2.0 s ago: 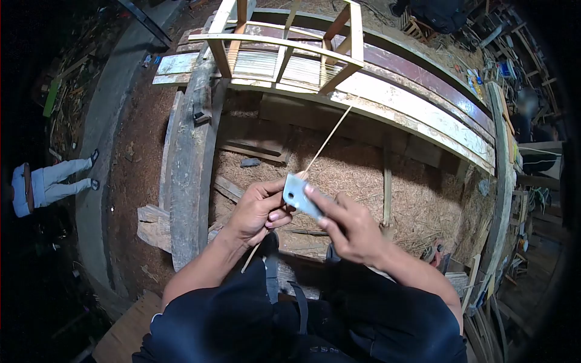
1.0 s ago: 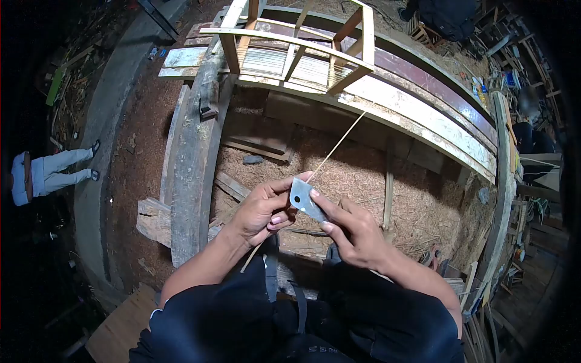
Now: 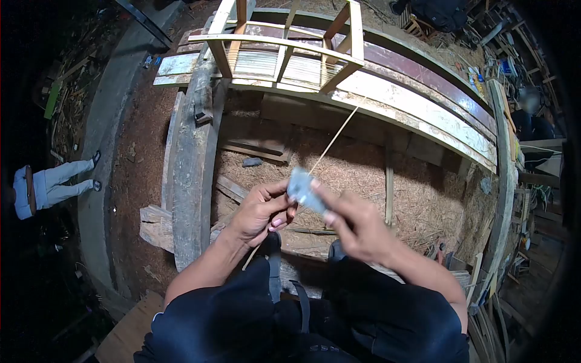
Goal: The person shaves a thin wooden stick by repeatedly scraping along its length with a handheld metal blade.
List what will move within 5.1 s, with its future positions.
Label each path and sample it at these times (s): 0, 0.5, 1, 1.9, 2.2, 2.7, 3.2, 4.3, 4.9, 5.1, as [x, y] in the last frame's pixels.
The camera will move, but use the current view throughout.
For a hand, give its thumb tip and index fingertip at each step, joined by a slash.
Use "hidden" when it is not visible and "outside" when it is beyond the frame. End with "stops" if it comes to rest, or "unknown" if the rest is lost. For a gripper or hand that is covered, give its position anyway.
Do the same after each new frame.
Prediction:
thin wooden stick: [311, 170] [301, 185] [305, 182] [315, 169] [313, 169] [304, 181] [319, 186] [317, 186] [322, 179] [324, 173]
flat metal blade with a hole: [314, 199] [321, 184] [336, 171] [319, 196] [319, 197] [400, 171] [401, 165] [388, 172] [318, 208] [320, 200]
left hand: [291, 195]/[304, 184] [293, 196]/[304, 181] [290, 193]/[303, 181] [291, 197]/[307, 177] [289, 196]/[306, 177] [294, 195]/[304, 179] [300, 201]/[306, 188] [302, 201]/[311, 183] [301, 205]/[315, 191] [300, 209]/[316, 187]
right hand: [328, 217]/[316, 183] [333, 202]/[324, 168] [336, 198]/[329, 162] [338, 202]/[329, 168] [337, 203]/[329, 169] [395, 140]/[390, 129] [396, 136]/[390, 136] [382, 163]/[390, 124] [324, 219]/[315, 183] [323, 216]/[319, 177]

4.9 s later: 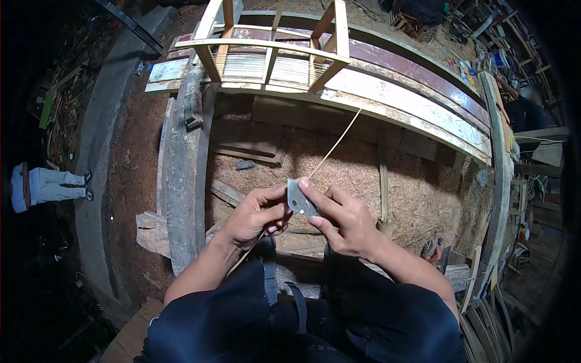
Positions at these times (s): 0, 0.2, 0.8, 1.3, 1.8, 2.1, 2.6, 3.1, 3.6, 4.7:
thin wooden stick: [310, 178] [312, 172] [307, 180] [309, 175] [293, 190] [305, 178] [290, 196] [295, 187] stops
flat metal blade with a hole: [307, 207] [308, 199] [307, 207] [309, 202] [314, 194] [305, 208] [312, 193] [321, 180] [330, 172] [321, 178]
left hand: [290, 204]/[304, 191] [289, 209]/[305, 187] [287, 206]/[305, 184] [287, 204]/[303, 180] [283, 191]/[302, 173] [288, 197]/[305, 177] [289, 199]/[304, 177] [286, 196]/[304, 174] [284, 193]/[304, 174] [282, 192]/[299, 179]
right hand: [314, 217]/[303, 182] [312, 214]/[306, 175] [318, 221]/[300, 186] [319, 214]/[306, 177] [323, 205]/[313, 168] [316, 214]/[304, 179] [319, 208]/[308, 170] [322, 197]/[314, 159] [327, 185]/[326, 145] [324, 192]/[318, 154]

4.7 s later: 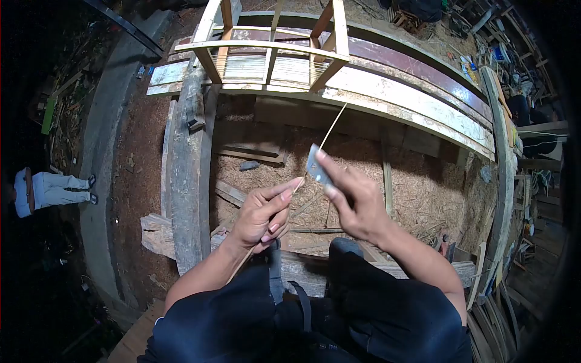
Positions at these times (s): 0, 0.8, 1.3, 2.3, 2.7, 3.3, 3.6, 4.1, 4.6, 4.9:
thin wooden stick: [298, 186] [301, 190] [294, 190] [309, 185] [307, 172] stops
flat metal blade with a hole: [323, 177] [348, 156] [317, 191] [323, 176] [301, 206] [301, 208] [305, 199] [300, 210] [305, 198] [301, 206]
left hand: [285, 192]/[301, 178] [292, 202]/[309, 176] [285, 191]/[306, 181] [294, 198]/[309, 187] [285, 193]/[300, 180] [282, 190]/[296, 176] [285, 193]/[298, 176] stops
right hand: [326, 191]/[319, 153] [341, 173]/[335, 134] [324, 204]/[311, 167] [324, 191]/[318, 155] [312, 221]/[295, 191] [311, 219]/[292, 191] [318, 204]/[306, 171] [313, 221]/[294, 192] [315, 211]/[299, 181] [319, 209]/[302, 177]

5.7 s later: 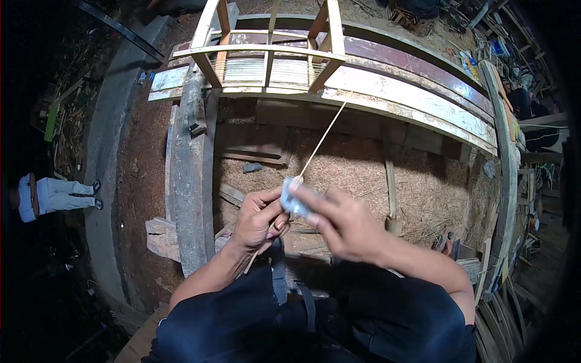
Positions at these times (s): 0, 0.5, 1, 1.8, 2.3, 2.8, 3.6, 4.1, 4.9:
thin wooden stick: [303, 171] [304, 161] [295, 180] [294, 181] [297, 178] [304, 183] [311, 187] [290, 168] [288, 168]
flat metal blade with a hole: [300, 205] [308, 190] [313, 181] [312, 181] [321, 170] [362, 155] [384, 171] [378, 178] [379, 178]
left hand: [286, 199]/[298, 180] [285, 195]/[298, 178] [285, 194]/[297, 177] [285, 196]/[298, 179] [287, 198]/[297, 179] [292, 202]/[303, 185] [293, 204]/[300, 189] [265, 181]/[265, 171] [262, 178]/[261, 171]
right hand: [317, 209]/[303, 173] [319, 204]/[303, 170] [321, 196]/[308, 161] [321, 196]/[308, 160] [323, 191]/[311, 157] [358, 146]/[357, 115] [375, 142]/[368, 148] [372, 148]/[373, 151] [370, 152]/[371, 147]

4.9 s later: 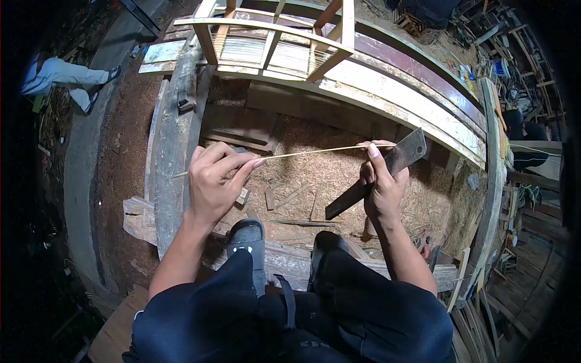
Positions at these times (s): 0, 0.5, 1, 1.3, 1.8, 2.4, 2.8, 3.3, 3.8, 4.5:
thin wooden stick: [283, 155] [281, 153] [280, 150] [282, 158] [295, 178] [289, 179] [289, 183] [291, 185] [292, 184] [295, 183]
flat metal blade with a hole: [376, 176] [379, 177] [383, 177] [380, 177] [365, 171] [311, 195] [314, 193] [320, 187] [323, 184] [337, 172]
left hand: [254, 162]/[253, 156] [246, 160]/[245, 155] [243, 158]/[241, 152] [258, 164]/[259, 156] [289, 187]/[299, 175] [289, 185]/[300, 169] [287, 192]/[303, 170] [286, 195]/[300, 170] [288, 192]/[302, 171] [288, 191]/[301, 173]
right hand: [370, 149]/[371, 143] [385, 146]/[383, 142] [392, 147]/[391, 146] [382, 151]/[382, 151] [354, 165]/[374, 133] [303, 205]/[307, 179] [304, 205]/[310, 177] [310, 195]/[317, 173] [310, 194]/[319, 169] [320, 178]/[332, 160]

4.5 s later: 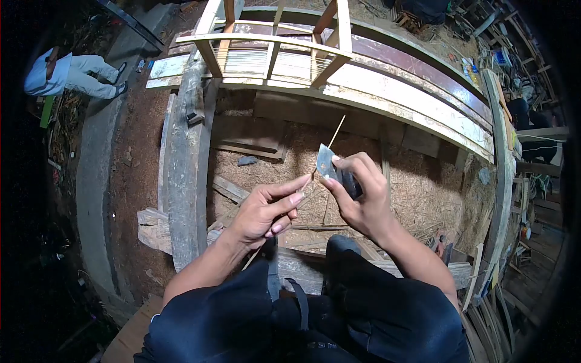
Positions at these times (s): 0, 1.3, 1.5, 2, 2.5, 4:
thin wooden stick: [302, 189] [298, 185] [303, 182] [306, 179] [295, 194] [290, 197]
flat metal blade with a hole: [341, 176] [331, 184] [316, 210] [317, 207] [325, 195] [336, 183]
right hand: [325, 183]/[336, 164] [319, 195]/[327, 175] [307, 221]/[311, 196] [307, 216]/[315, 195] [313, 202]/[322, 182] [321, 193]/[333, 172]

